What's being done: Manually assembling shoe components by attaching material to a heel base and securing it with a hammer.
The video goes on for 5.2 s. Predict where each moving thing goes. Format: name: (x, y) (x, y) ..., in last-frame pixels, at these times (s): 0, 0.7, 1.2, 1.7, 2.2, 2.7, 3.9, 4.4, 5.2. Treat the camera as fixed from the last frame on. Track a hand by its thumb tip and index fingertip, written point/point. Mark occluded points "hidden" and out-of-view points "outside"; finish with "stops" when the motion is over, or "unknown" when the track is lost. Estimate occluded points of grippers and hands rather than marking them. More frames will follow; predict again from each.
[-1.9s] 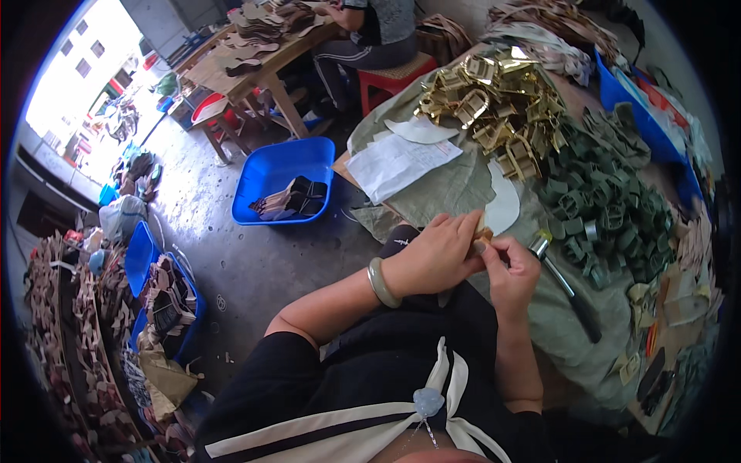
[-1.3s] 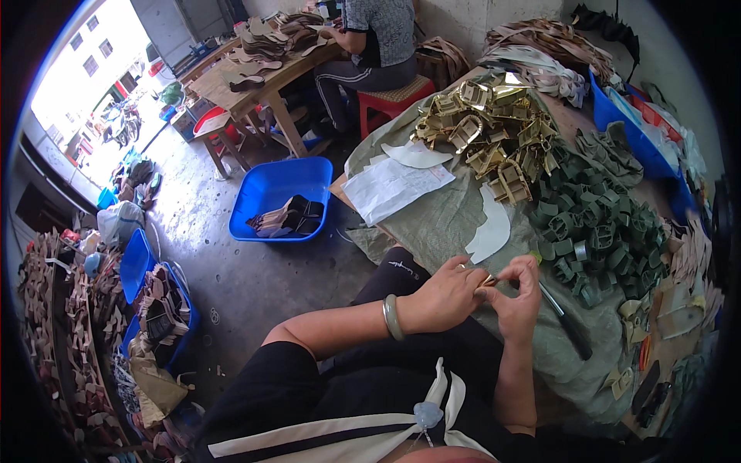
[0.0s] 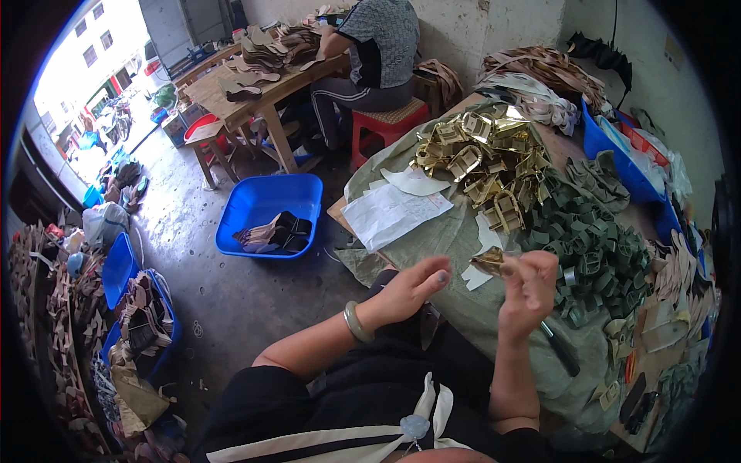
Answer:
beige plastic heel base: (491, 262) (455, 267) (469, 293) (470, 295) (475, 305) (475, 308) (474, 307) (474, 312) (479, 325)
gold heel wrap with white backing: (480, 272) (488, 250) (499, 282) (509, 286) (495, 304) (489, 304) (483, 305) (487, 313) (494, 321)
left hand: (448, 285)/(457, 262) (441, 243)/(470, 259) (466, 267)/(483, 285) (464, 266)/(480, 284) (472, 274)/(488, 286) (471, 279)/(488, 288) (473, 281)/(490, 293) (468, 284)/(490, 298) (471, 301)/(489, 308)
right hand: (496, 268)/(503, 262) (464, 308)/(471, 294) (503, 296)/(513, 255) (503, 282)/(497, 269) (490, 309)/(496, 290) (492, 314)/(496, 298) (473, 330)/(482, 301) (493, 312)/(507, 283) (488, 319)/(483, 305)

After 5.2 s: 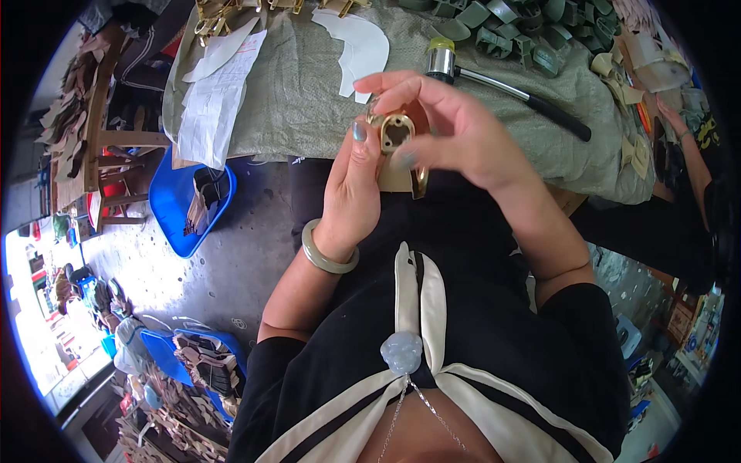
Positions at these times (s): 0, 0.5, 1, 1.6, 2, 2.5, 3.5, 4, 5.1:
beige plastic heel base: (397, 150) (380, 142) (372, 97) (351, 104) (347, 115) (338, 106) (371, 84) (420, 176) (430, 160)
gold heel wrap with white backing: (417, 130) (400, 126) (373, 89) (356, 101) (327, 65) (319, 58) (350, 35) (432, 124) (439, 116)
left hand: (357, 126)/(401, 111) (325, 110)/(394, 98) (318, 106)/(345, 80) (315, 85)/(337, 68) (269, 97)/(344, 49) (284, 118)/(375, 82) (352, 128)/(373, 96) (411, 155)/(451, 179) (385, 114)/(458, 142)
right hand: (399, 139)/(380, 119) (425, 78)/(380, 75) (385, 123)/(388, 103) (380, 118)/(368, 104) (383, 135)/(381, 169) (372, 129)/(376, 174) (399, 108)/(402, 148) (457, 164)/(392, 100) (497, 170)/(393, 58)

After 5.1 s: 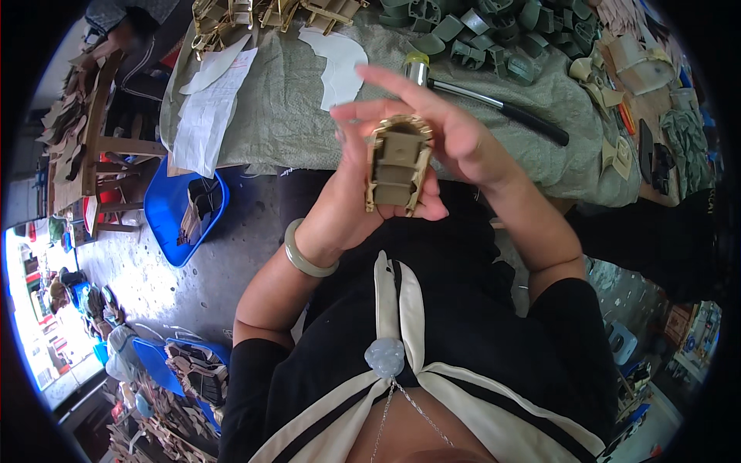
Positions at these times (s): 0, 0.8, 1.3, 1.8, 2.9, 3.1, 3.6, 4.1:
beige plastic heel base: (397, 166) (386, 176) (384, 198) (381, 199) (336, 178) (349, 195) (340, 167) (302, 77)
gold heel wrap with white backing: (403, 124) (393, 138) (399, 199) (396, 211) (319, 150) (336, 178) (324, 141) (277, 56)
left hand: (354, 124)/(426, 149) (354, 137)/(401, 157) (368, 155)/(403, 187) (357, 160)/(384, 156) (283, 141)/(328, 134) (302, 145)/(353, 169) (263, 129)/(336, 118) (267, 159)/(279, 141)
right hand: (450, 168)/(363, 73) (410, 167)/(368, 148) (395, 166)/(375, 161) (378, 163)/(354, 151) (361, 205)/(354, 225) (369, 213)/(364, 233) (378, 184)/(384, 190) (333, 81)/(344, 98)

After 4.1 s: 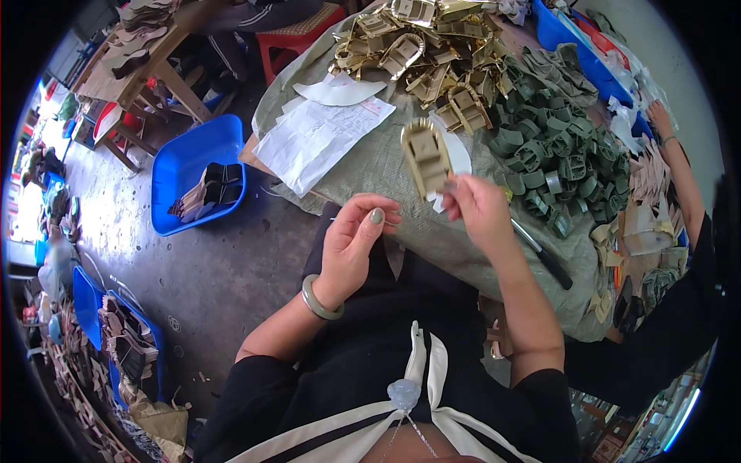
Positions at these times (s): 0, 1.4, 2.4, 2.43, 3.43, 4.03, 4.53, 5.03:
gold heel wrap with white backing: (456, 156) (448, 151) (446, 243) (452, 252) (474, 250) (552, 351) (551, 332) (556, 258)
beige plastic heel base: hidden hidden hidden hidden (609, 305) (597, 312) (620, 319) (634, 297)
left hand: (378, 214)/(392, 204) (433, 203)/(437, 181) (456, 224)/(475, 200) (458, 230)/(475, 202) (473, 223)/(481, 217) (555, 336)/(561, 332) (554, 317)/(556, 317) (573, 252)/(572, 250)
right hand: (452, 180)/(448, 195) (488, 158)/(484, 146) (457, 235)/(454, 207) (447, 234)/(446, 209) (609, 307)/(624, 288) (585, 320)/(598, 303) (624, 331)/(622, 316) (632, 313)/(634, 283)

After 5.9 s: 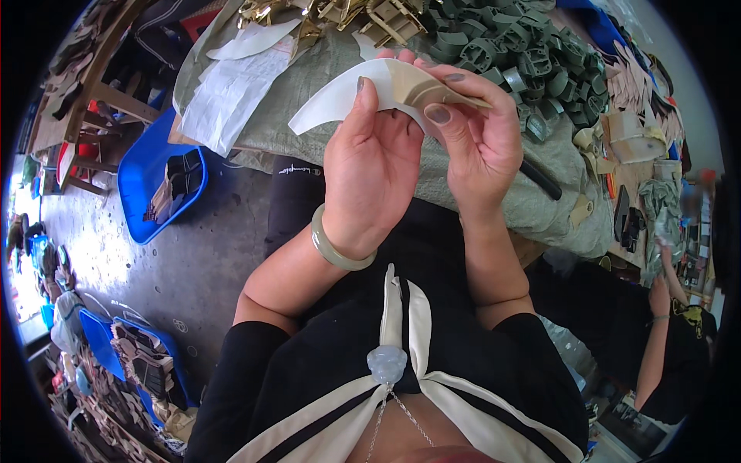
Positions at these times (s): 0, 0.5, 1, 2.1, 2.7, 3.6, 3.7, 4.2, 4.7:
gold heel wrap with white backing: (353, 89) (352, 96) (347, 99) (357, 107) (443, 98) (486, 167) (479, 169) (478, 168) (481, 184)
beige plastic heel base: (426, 90) (419, 95) (417, 100) (423, 149) (466, 116) (449, 123) (447, 125) (446, 141) (458, 171)
left hand: (360, 82)/(393, 55) (361, 85)/(396, 62) (360, 88)/(396, 66) (369, 102)/(408, 52) (432, 189)/(408, 119) (426, 106)/(441, 103) (432, 109)/(446, 107) (441, 127)/(444, 128) (456, 158)/(456, 156)
right hand: (432, 107)/(449, 78) (426, 109)/(438, 83) (427, 113)/(442, 91) (422, 168)/(438, 168) (477, 134)/(487, 114) (475, 148)/(486, 140) (474, 150)/(486, 137) (471, 147)/(477, 131) (475, 144)/(485, 121)

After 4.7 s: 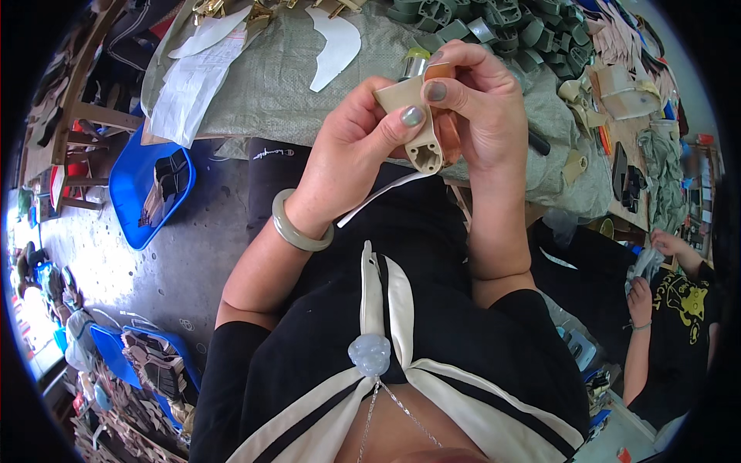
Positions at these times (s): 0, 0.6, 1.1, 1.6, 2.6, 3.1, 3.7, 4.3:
gold heel wrap with white backing: (440, 133) (409, 126) (407, 135) (415, 140) (389, 128) (383, 100) (387, 193) (426, 135)
beige plastic heel base: (412, 122) (392, 118) (389, 129) (395, 135) (382, 127) (375, 115) (398, 160) (412, 184)
left hand: (405, 107)/(410, 107) (376, 96)/(393, 94) (365, 105)/(389, 94) (387, 109)/(403, 118) (359, 91)/(377, 88) (405, 137)/(380, 99) (404, 130)/(416, 137) (417, 189)/(440, 156)
right hand: (425, 89)/(434, 64) (432, 98)/(404, 78) (413, 132)/(400, 108) (408, 140)/(419, 125) (407, 118)/(393, 105) (397, 115)/(397, 106) (399, 96)/(379, 107) (459, 143)/(401, 131)

